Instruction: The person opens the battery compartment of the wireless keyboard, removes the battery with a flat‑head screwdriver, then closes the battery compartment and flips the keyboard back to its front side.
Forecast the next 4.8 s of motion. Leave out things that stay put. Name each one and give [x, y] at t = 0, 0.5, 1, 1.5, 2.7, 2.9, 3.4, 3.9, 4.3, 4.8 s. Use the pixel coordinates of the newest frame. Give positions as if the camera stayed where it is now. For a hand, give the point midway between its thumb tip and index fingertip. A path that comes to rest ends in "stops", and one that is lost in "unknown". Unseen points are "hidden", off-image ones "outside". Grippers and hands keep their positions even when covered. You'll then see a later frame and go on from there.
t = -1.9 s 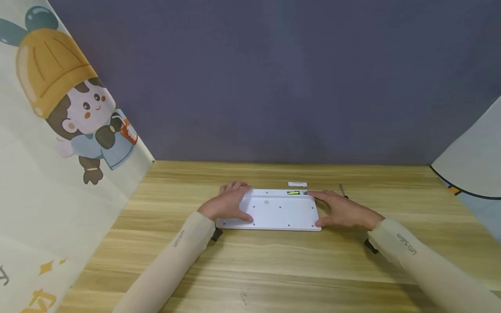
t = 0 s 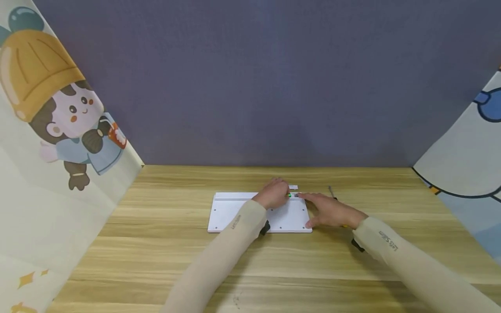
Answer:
green battery: [288, 196] [289, 195] [293, 184] [263, 174] hidden hidden [220, 188] [219, 187] [218, 186] [218, 179]
left hand: [291, 197] [292, 196] [296, 187] [268, 177] [222, 183] stops

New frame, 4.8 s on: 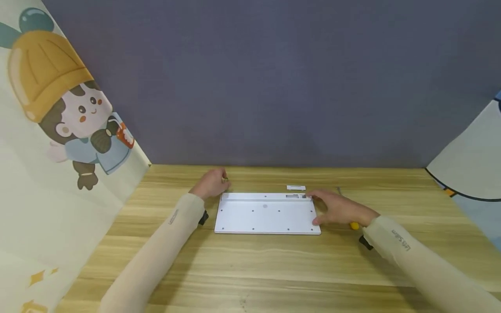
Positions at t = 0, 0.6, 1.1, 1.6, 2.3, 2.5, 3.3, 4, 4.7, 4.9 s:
left hand: [230, 182] [231, 202] [229, 214] [229, 215] unknown
right hand: [312, 210] [308, 192] [301, 187] [302, 189] [300, 195] [299, 195] [300, 194] [299, 199] [291, 213] [290, 213]

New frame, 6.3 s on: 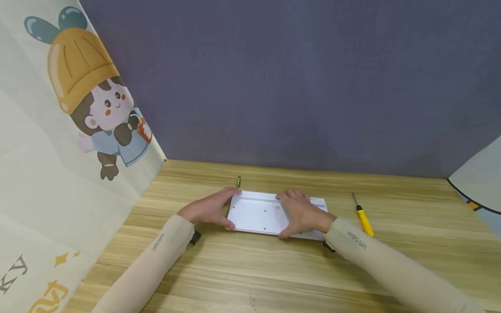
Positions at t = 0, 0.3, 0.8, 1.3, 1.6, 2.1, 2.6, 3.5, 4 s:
white wireless keyboard: [279, 215] [280, 212] [281, 206] [279, 198] [276, 193] [273, 187] [275, 187] stops
left hand: [240, 211] [239, 202] [239, 186] [243, 171] [249, 161] [266, 154] [274, 156] [275, 159] [276, 162]
right hand: [279, 217] [281, 214] [284, 206] [286, 202] [283, 198] [277, 197] [278, 189] [288, 163] [289, 159]

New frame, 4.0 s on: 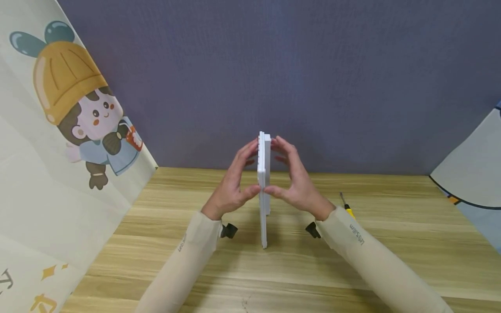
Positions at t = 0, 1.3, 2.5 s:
white wireless keyboard: [264, 189] [288, 190] [288, 209]
left hand: [260, 164] [285, 198] [261, 218]
right hand: [273, 161] [309, 155] [336, 205]

